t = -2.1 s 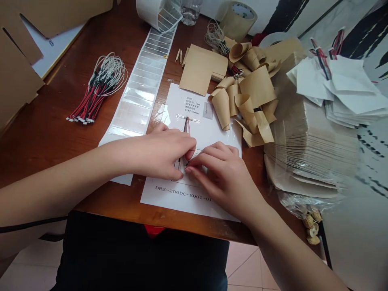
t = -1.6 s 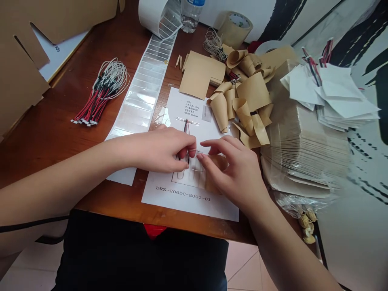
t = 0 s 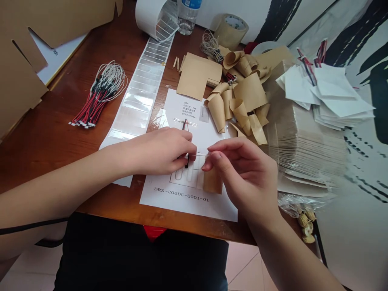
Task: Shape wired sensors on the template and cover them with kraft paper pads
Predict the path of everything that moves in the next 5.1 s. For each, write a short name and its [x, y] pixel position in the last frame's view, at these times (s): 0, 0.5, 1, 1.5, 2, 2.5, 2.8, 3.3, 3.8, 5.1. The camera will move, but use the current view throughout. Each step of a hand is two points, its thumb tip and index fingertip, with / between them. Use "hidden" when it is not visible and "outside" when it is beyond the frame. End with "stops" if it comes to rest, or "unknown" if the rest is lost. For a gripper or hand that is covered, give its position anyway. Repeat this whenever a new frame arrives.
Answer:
wired sensor with red-black leads and white wire loop: [187, 158] [187, 157] [185, 157] [190, 155] [190, 154] [191, 150] [191, 151] [189, 152] [182, 151] [181, 149]
left hand: [186, 159]/[188, 165] [184, 157]/[185, 161] [181, 155]/[182, 161] [186, 153]/[186, 155] [185, 153]/[186, 156] [185, 149]/[188, 150] [186, 150]/[191, 147] [187, 151]/[188, 156] [181, 135]/[187, 129] [183, 125]/[185, 126]
right hand: [209, 152]/[209, 155] [215, 147]/[211, 149] [216, 149]/[211, 150] [218, 145]/[223, 150] [192, 162]/[197, 166] [198, 158]/[198, 168] [199, 157]/[198, 168] [198, 159]/[192, 162] [191, 162]/[188, 173] [195, 163]/[188, 174]

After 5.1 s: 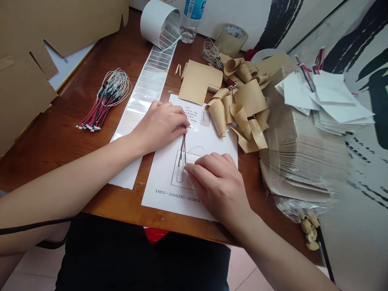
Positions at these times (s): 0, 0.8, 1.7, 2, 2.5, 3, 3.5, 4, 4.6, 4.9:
left hand: [185, 129]/[186, 129] [181, 124]/[192, 119] [185, 128]/[187, 128] [186, 133]/[186, 133] [185, 136]/[188, 136] [189, 139]/[188, 138] [190, 152]/[190, 138] [188, 158]/[190, 140] [188, 156]/[190, 139] [190, 151]/[190, 138]
right hand: [196, 166]/[190, 177] [197, 164]/[191, 175] [193, 166]/[189, 176] [191, 166]/[188, 177] [194, 167]/[189, 179] [191, 168]/[184, 175] [190, 169]/[183, 174] [187, 169]/[182, 173] [196, 172]/[183, 174] [201, 170]/[183, 174]

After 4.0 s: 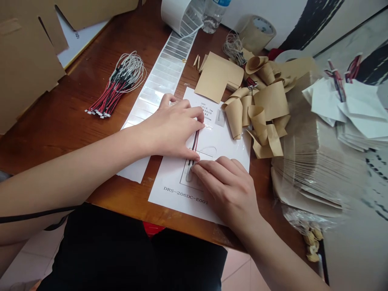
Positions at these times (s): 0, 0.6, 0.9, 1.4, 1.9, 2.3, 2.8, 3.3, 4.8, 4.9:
left hand: [199, 156]/[202, 138] [200, 155]/[202, 136] [203, 149]/[202, 136] [204, 157]/[203, 131] [200, 160]/[204, 131] [199, 160]/[203, 130] [202, 158]/[203, 131] [200, 165]/[204, 130] stops
right hand: [199, 168]/[193, 172] [208, 172]/[193, 173] [213, 171]/[194, 173] [216, 154]/[206, 145] [214, 151]/[204, 148] [203, 173]/[198, 181] [204, 170]/[197, 178] [214, 149]/[208, 150] [213, 159]/[207, 163] [212, 160]/[205, 165]

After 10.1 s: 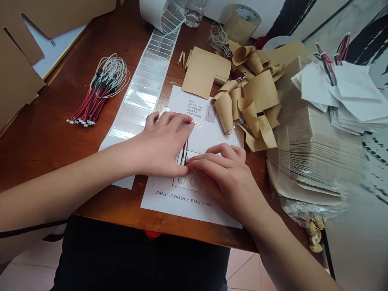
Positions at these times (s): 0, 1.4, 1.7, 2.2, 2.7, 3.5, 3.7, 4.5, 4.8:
left hand: [189, 167]/[193, 129] [193, 153]/[194, 130] [194, 154]/[193, 130] [193, 153]/[194, 129] [192, 152]/[194, 129] [191, 154]/[194, 128] [190, 154]/[193, 130] [190, 154]/[194, 130] [192, 150]/[194, 130]
right hand: [197, 165]/[190, 170] [196, 167]/[190, 170] [203, 161]/[195, 164] [203, 160]/[192, 164] [202, 160]/[191, 163] [205, 160]/[192, 163] [208, 158]/[197, 161] [204, 161]/[194, 165] [203, 163]/[193, 166]

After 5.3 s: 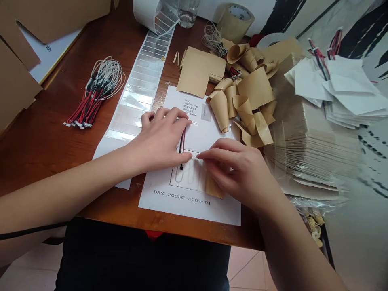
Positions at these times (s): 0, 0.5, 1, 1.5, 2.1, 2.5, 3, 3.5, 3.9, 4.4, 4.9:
right hand: [208, 157]/[197, 162] [205, 161]/[196, 167] [205, 162]/[202, 173] [209, 155]/[198, 153] [205, 159]/[199, 151] [215, 153]/[205, 155] [219, 160]/[196, 165] [213, 170]/[194, 172] [209, 166]/[198, 171] [218, 164]/[206, 171] [217, 164]/[204, 165]

